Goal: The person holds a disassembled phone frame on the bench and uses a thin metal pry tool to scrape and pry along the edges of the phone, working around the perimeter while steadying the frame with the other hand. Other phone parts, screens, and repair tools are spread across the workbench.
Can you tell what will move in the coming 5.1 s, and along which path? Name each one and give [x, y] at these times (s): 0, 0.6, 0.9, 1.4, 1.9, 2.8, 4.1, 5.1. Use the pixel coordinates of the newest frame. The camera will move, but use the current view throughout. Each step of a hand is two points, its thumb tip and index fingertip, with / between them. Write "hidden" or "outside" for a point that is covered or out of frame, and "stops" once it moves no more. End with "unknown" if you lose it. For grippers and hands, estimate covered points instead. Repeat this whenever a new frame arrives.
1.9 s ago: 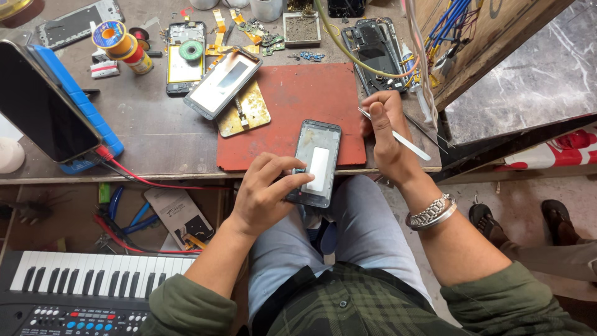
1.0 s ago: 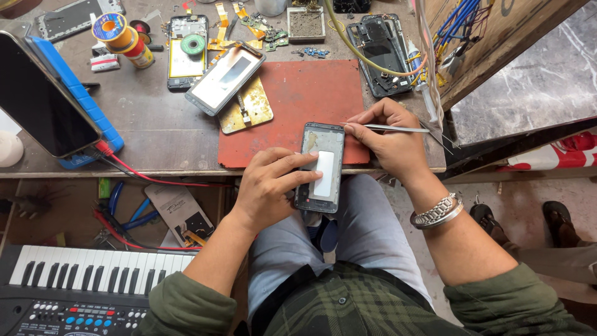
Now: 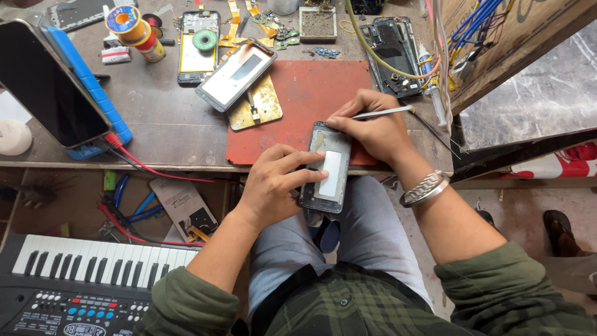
right hand: [334, 122]/[347, 121] [339, 114]/[351, 109] [340, 119]/[345, 113] [341, 120]/[356, 123] [335, 125]/[347, 126] [336, 121]/[350, 125] [333, 122]/[343, 124] [334, 116]/[347, 121]

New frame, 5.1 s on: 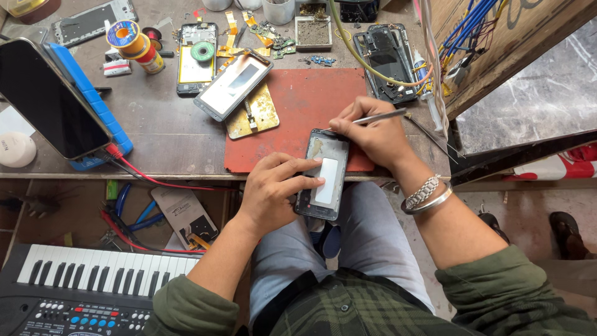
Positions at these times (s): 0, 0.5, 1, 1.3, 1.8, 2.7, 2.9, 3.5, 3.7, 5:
right hand: [332, 122]/[345, 127] [335, 120]/[347, 125] [331, 129]/[337, 131] [330, 129]/[333, 129] [333, 130]/[340, 131] [329, 130]/[333, 130] stops

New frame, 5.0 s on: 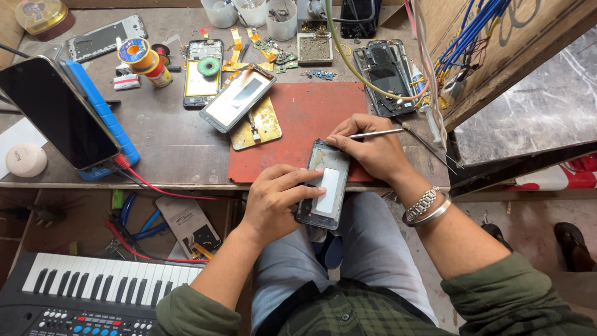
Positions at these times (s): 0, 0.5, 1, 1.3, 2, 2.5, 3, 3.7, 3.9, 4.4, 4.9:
thin metal tweezers (pry tool): [363, 134] [362, 137] [361, 139] [360, 139] [355, 140] stops

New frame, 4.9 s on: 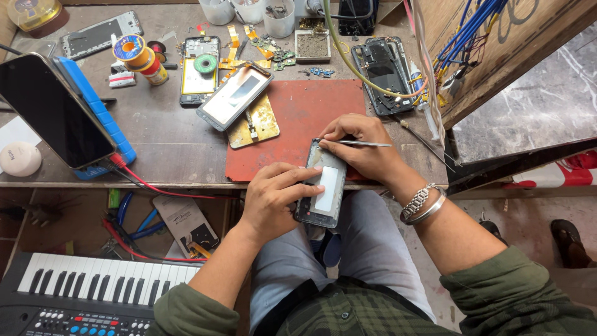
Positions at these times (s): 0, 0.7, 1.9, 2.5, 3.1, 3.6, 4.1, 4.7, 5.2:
thin metal tweezers (pry tool): [354, 142] [356, 141] [356, 138] [354, 142] [354, 141] [356, 140] [354, 142] [357, 141] [365, 133]

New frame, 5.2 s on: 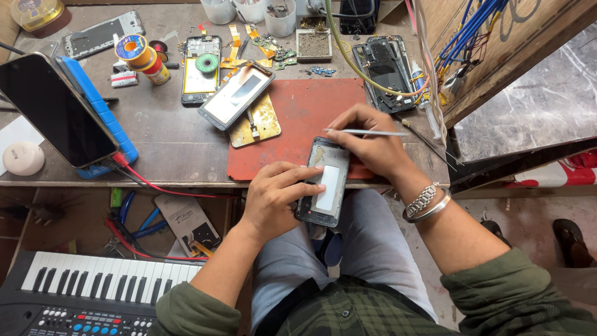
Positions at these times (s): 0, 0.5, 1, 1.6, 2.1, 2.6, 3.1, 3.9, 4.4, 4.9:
thin metal tweezers (pry tool): [367, 132] [375, 137] [378, 145] [378, 143] stops
left hand: [309, 203]/[321, 189] [290, 197]/[309, 183] [285, 198]/[312, 184] [285, 198]/[309, 184] [288, 197]/[310, 184] stops
right hand: [331, 136]/[337, 132] [345, 134]/[350, 132] [348, 143]/[357, 145] [346, 141]/[356, 146] [346, 142]/[351, 144] [345, 140]/[355, 146] [344, 142]/[348, 143] stops

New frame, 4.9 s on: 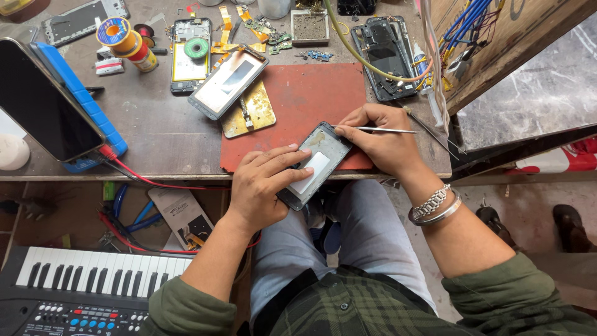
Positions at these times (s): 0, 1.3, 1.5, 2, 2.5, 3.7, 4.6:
gray phone frame with white label: [315, 166] [314, 166] [315, 166] [315, 165] [314, 163] [293, 149] [291, 152]
thin metal tweezers (pry tool): [373, 129] [377, 133] [373, 125] [365, 125] [368, 120] [377, 151] [379, 139]
left hand: [287, 187]/[309, 174] [287, 188]/[309, 174] [286, 189]/[308, 174] [287, 187]/[308, 174] [289, 185]/[308, 169] [296, 171]/[297, 148] [290, 175]/[302, 160]
right hand: [341, 130]/[345, 129] [343, 132]/[352, 133] [341, 121]/[344, 119] [328, 121]/[346, 118] [342, 104]/[359, 102] [341, 136]/[360, 141] [353, 140]/[354, 136]

